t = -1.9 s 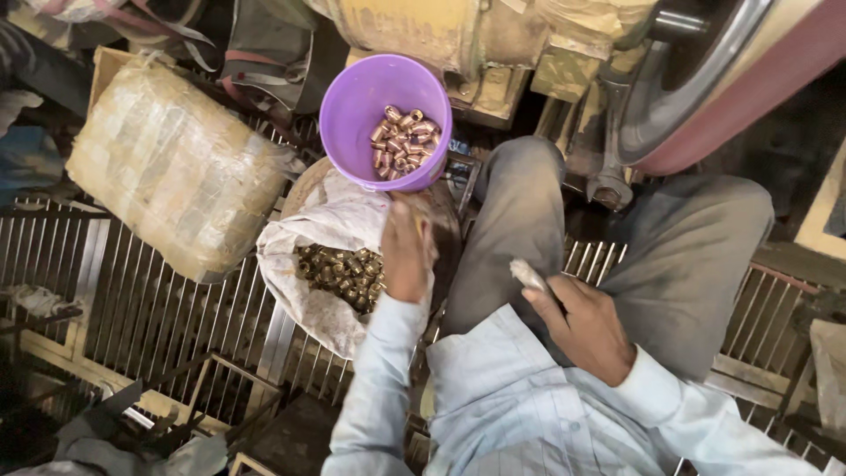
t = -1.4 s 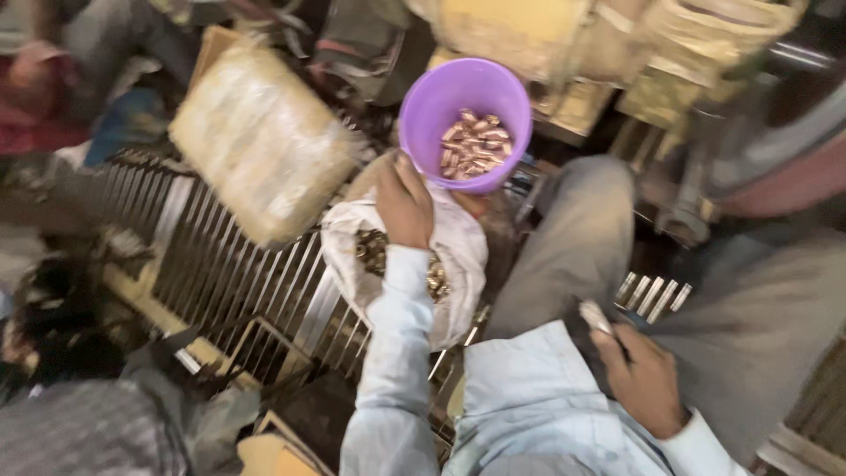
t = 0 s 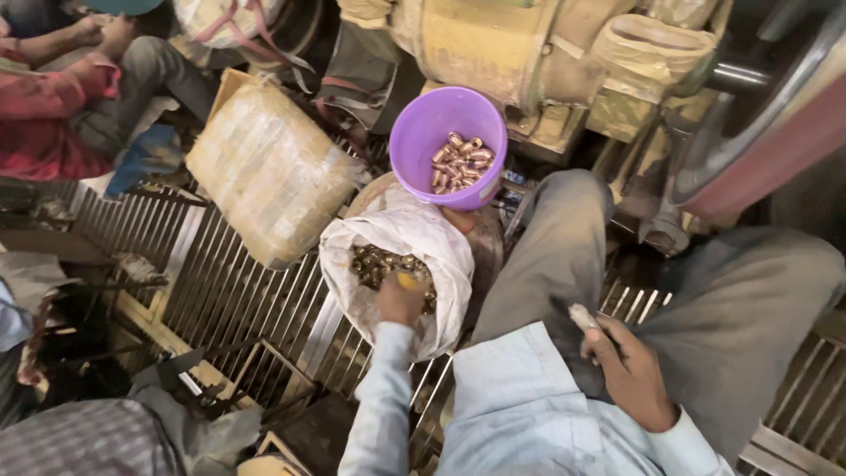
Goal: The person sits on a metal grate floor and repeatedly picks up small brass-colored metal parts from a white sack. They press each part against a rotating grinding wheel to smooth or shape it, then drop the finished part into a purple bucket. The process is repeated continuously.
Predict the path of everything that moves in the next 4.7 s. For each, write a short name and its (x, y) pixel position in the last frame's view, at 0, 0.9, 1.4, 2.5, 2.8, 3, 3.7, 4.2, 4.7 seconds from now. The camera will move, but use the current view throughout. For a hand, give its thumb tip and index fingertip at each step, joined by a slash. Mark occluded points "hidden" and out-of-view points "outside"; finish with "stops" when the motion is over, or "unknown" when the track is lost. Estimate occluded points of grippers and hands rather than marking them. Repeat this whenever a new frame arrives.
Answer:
tape-wrapped holding stick: (584, 320) (623, 359) (621, 347) (621, 349) (630, 353) (628, 349) (632, 342) (695, 370) (698, 345)
yellow folded pad: (407, 280) (558, 335) (568, 316) (576, 306) (601, 326) (599, 321) (610, 335) (627, 342) (645, 329)
small brass fitting: hidden (597, 349) (602, 336) (602, 335) (616, 345) (618, 342) (622, 332) (659, 348) (669, 333)
left hand: (427, 278)/(407, 274) (581, 352)/(590, 322) (593, 330)/(592, 308) (598, 301)/(603, 298) (627, 324)/(622, 327) (622, 317)/(618, 324) (615, 308)/(618, 321) (630, 345)/(642, 309) (660, 350)/(672, 325)
right hand: (591, 332)/(583, 321) (628, 384)/(631, 351) (617, 366)/(634, 341) (619, 368)/(636, 344) (626, 368)/(652, 358) (620, 361)/(650, 362) (647, 335)/(633, 362) (685, 383)/(685, 378) (695, 359)/(709, 335)

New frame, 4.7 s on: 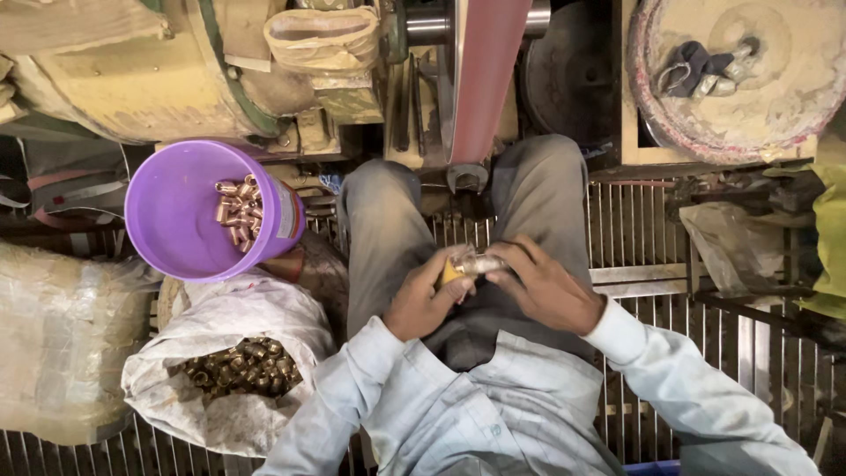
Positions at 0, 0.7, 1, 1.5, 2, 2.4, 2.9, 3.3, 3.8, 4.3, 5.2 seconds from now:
tape-wrapped holding stick: (490, 264) (484, 181) (478, 172) (478, 171) (479, 170) (479, 173) (482, 189) (473, 173) (471, 171) (480, 167) (469, 174)
yellow folded pad: (452, 272) (455, 193) (452, 185) (451, 186) (453, 184) (452, 186) (457, 195) (450, 188) stops
small brass fitting: (468, 266) (463, 178) (458, 172) (456, 171) (457, 169) (457, 173) (465, 184) (455, 171) stops
left hand: (469, 285)/(471, 254) (463, 190)/(474, 182) (462, 178)/(472, 176) (459, 177)/(469, 178) (462, 178)/(472, 178) (462, 180)/(472, 179) (468, 196)/(473, 181) (460, 181)/(470, 176) stops
right hand: (494, 278)/(493, 251) (488, 188)/(487, 170) (484, 178)/(482, 166) (483, 175)/(482, 166) (484, 176)/(482, 167) (484, 178)/(481, 166) (494, 185)/(491, 193) (484, 172)/(481, 172) (480, 165)/(485, 178) (485, 175)/(485, 162) (480, 160)/(482, 183)

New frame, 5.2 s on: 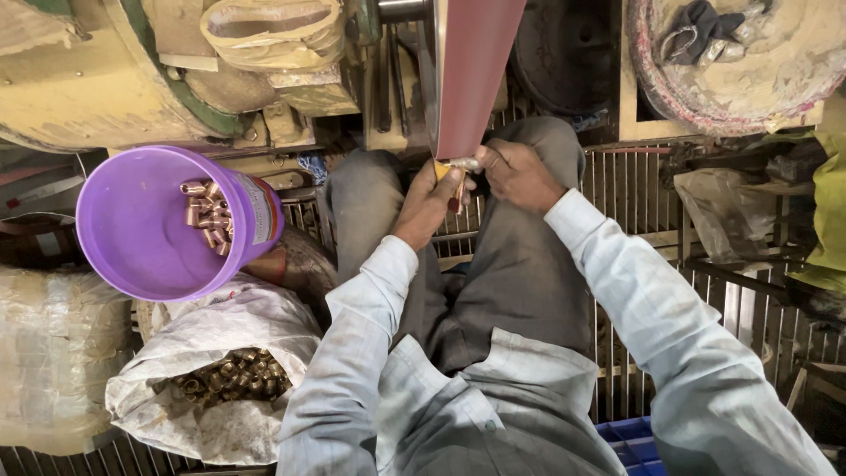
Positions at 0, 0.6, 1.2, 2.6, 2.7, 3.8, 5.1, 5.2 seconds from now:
tape-wrapped holding stick: (469, 164) (481, 164) (481, 166) (480, 162) (485, 163) (474, 162) (356, 317) (367, 307)
yellow folded pad: (448, 176) (451, 178) (452, 180) (451, 174) (454, 175) (451, 174) (307, 314) (228, 304)
left hand: (458, 168)/(468, 167) (462, 172)/(471, 171) (463, 177)/(473, 170) (463, 169)/(471, 169) (463, 168)/(472, 166) (461, 169)/(469, 167) (307, 299)/(320, 293) (222, 287)/(243, 282)
right hand: (481, 149)/(483, 173) (480, 149)/(491, 174) (491, 173)/(487, 155) (485, 148)/(492, 169) (484, 146)/(496, 170) (487, 152)/(493, 173) (365, 333)/(371, 308) (370, 327)/(376, 303)

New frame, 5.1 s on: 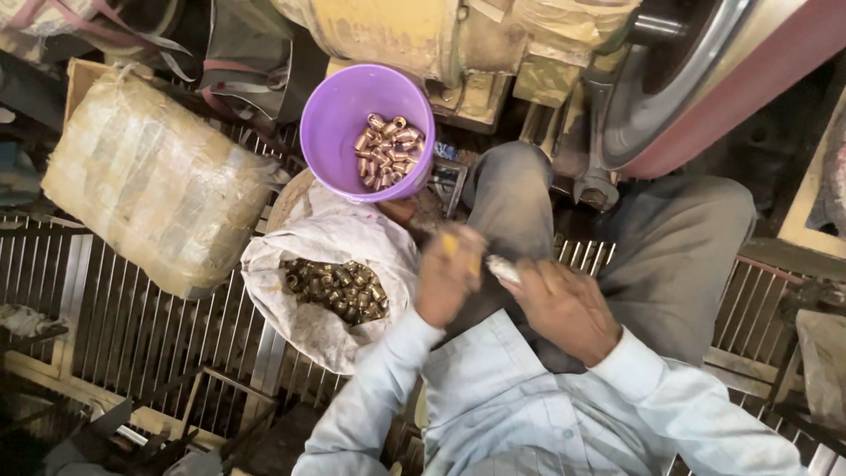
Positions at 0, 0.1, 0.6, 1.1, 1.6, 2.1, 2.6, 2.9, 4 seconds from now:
tape-wrapped holding stick: (505, 270) (522, 264) (545, 290) (524, 308) (540, 310) (526, 321) (564, 328) (570, 327) (567, 302)
yellow folded pad: (457, 250) (395, 211) (310, 169) (337, 221) (364, 273) (391, 324) (509, 322) (515, 318) (517, 291)
small brass fitting: hidden hidden hidden hidden hidden hidden (534, 321) (546, 322) (548, 297)
left hand: (466, 236)/(475, 237) (401, 194)/(413, 200) (320, 159)/(310, 148) (380, 280)/(367, 266) (371, 269)/(364, 261) (419, 320)/(411, 294) (539, 341)/(543, 308) (541, 340)/(546, 312) (536, 294)/(544, 283)
right hand: (508, 287)/(523, 268) (518, 282)/(532, 265) (540, 302)/(544, 286) (521, 321)/(522, 297) (536, 328)/(533, 302) (533, 332)/(529, 301) (574, 339)/(571, 313) (594, 338)/(575, 312) (569, 305)/(565, 303)

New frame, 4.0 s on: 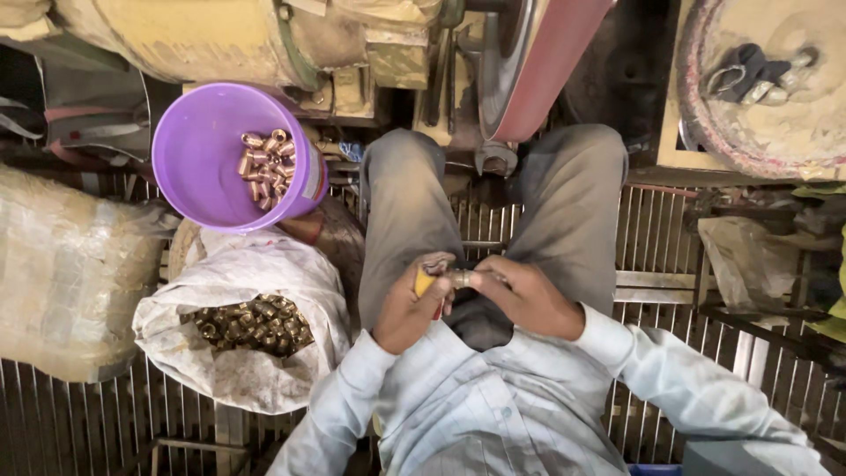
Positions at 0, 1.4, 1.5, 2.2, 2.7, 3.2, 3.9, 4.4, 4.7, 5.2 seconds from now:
tape-wrapped holding stick: (476, 279) (521, 264) (523, 267) (534, 238) (531, 192) (528, 179) (522, 162) (522, 161) (518, 160) (512, 161)
yellow folded pad: (428, 282) (458, 282) (461, 282) (494, 251) (496, 202) (497, 191) (493, 176) stops
small brass fitting: (457, 279) (493, 260) (494, 263) (508, 236) (510, 190) (506, 177) (500, 160) stops
left hand: (445, 280)/(452, 267) (447, 256)/(462, 249) (454, 260)/(467, 252) (491, 248)/(500, 217) (494, 197)/(507, 181) (496, 184)/(507, 173) (489, 167)/(500, 170) (491, 165)/(504, 168) (489, 167)/(500, 169) (486, 164)/(497, 164)
right hand: (477, 282)/(475, 280) (521, 275)/(519, 262) (523, 280)/(522, 260) (534, 250)/(531, 220) (535, 201)/(532, 183) (537, 185)/(535, 169) (524, 162)/(523, 160) (528, 168)/(529, 153) (524, 165)/(525, 156) (523, 155)/(518, 171)

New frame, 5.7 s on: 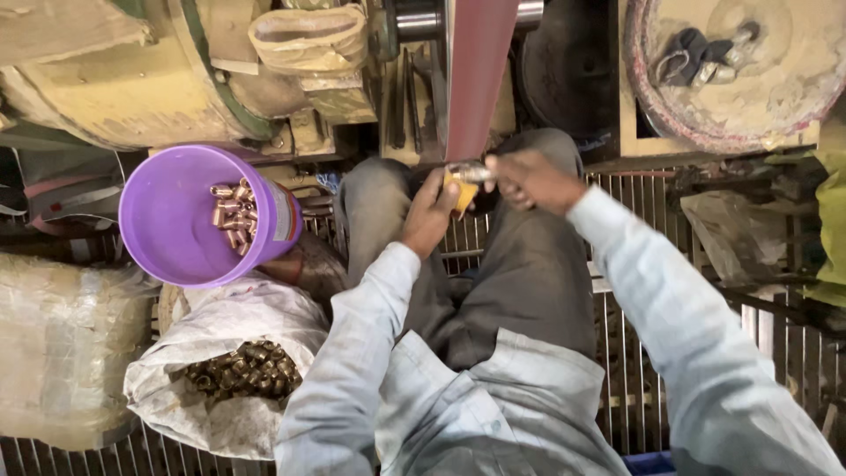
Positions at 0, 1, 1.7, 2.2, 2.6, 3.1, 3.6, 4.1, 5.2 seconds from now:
right hand: (490, 159)/(493, 182) (481, 171)/(480, 158) (479, 161)/(490, 180) (482, 154)/(487, 182) (491, 173)/(494, 191) (489, 189)/(486, 166) (484, 171)/(480, 155) (485, 159)/(488, 180) (483, 168)/(483, 159)

